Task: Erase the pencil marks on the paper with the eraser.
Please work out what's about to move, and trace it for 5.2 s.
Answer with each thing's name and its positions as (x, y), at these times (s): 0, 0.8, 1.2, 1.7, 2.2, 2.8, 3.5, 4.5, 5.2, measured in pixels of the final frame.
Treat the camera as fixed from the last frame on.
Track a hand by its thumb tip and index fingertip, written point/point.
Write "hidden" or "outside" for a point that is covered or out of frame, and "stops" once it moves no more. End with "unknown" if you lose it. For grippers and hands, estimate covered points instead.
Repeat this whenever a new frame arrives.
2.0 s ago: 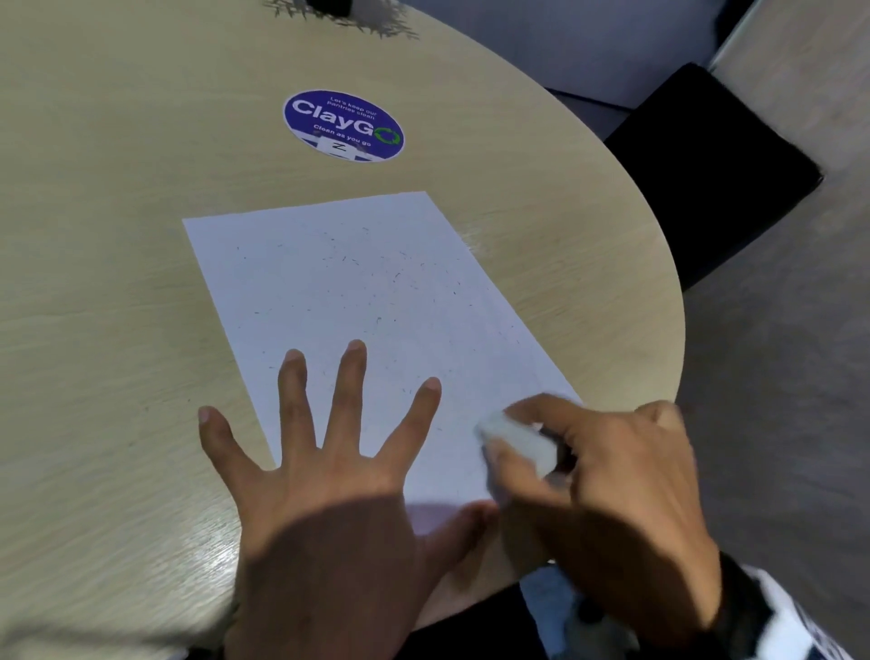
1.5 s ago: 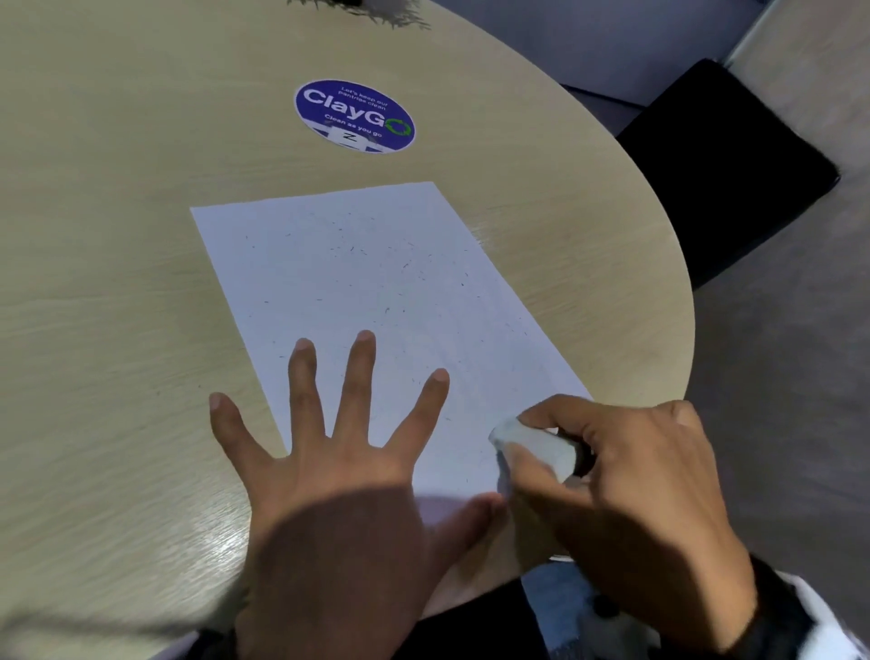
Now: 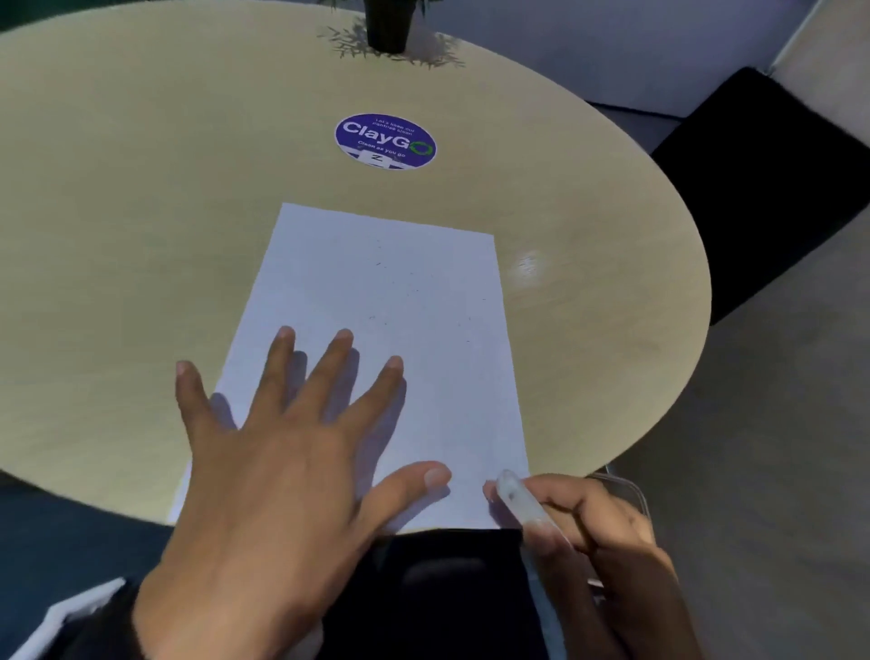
white eraser: (525, 505) (482, 453) (425, 458) (429, 423) (441, 412) (425, 480) (430, 489) (460, 479) (446, 487)
left hand: (427, 460)/(380, 396) (436, 473)/(363, 398) (424, 483)/(386, 403) (429, 476)/(400, 345) (427, 488)/(392, 338) (429, 505)/(389, 342) (429, 506)/(391, 342) (430, 518)/(390, 343) (429, 527)/(390, 343)
right hand: (534, 538)/(500, 489) (448, 449)/(450, 462) (388, 487)/(387, 464) (379, 441)/(400, 441) (399, 426)/(418, 430) (389, 478)/(406, 480) (404, 481)/(424, 486) (430, 471)/(441, 483) (413, 471)/(424, 482)

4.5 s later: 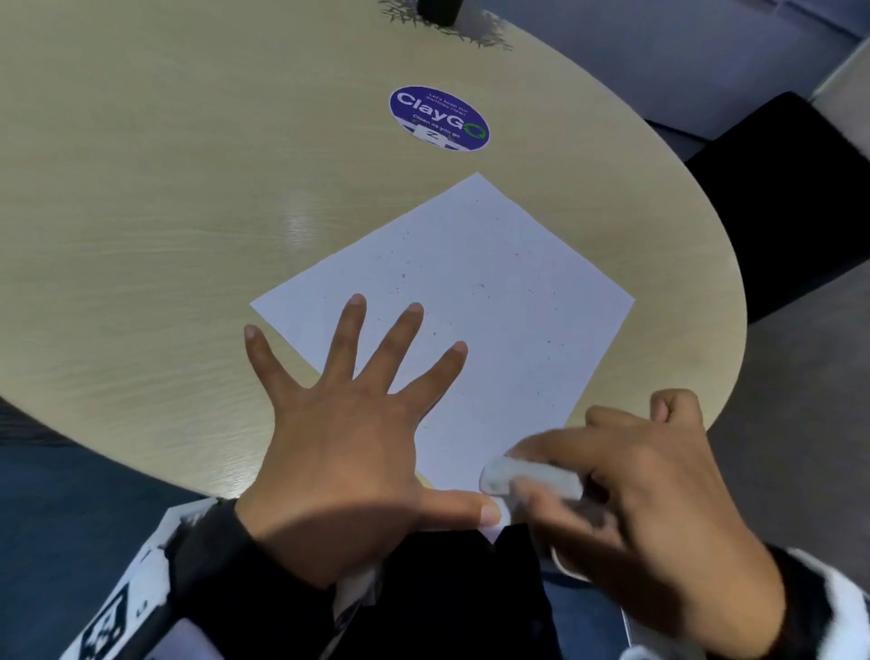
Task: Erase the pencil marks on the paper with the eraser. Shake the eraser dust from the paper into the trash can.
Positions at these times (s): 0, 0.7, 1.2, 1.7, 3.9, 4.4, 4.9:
white paper sheet: (449, 331) (447, 331) (445, 329) (409, 283) hidden hidden hidden
white eraser: (531, 478) (519, 485) (507, 472) (618, 384) (681, 333) stops
left hand: (512, 516)/(467, 332) (510, 525)/(466, 332) (509, 517)/(466, 329) (522, 496)/(429, 400) unknown
right hand: (521, 469)/(521, 481) (508, 468)/(503, 478) (499, 463)/(492, 467) (612, 369)/(583, 382) unknown

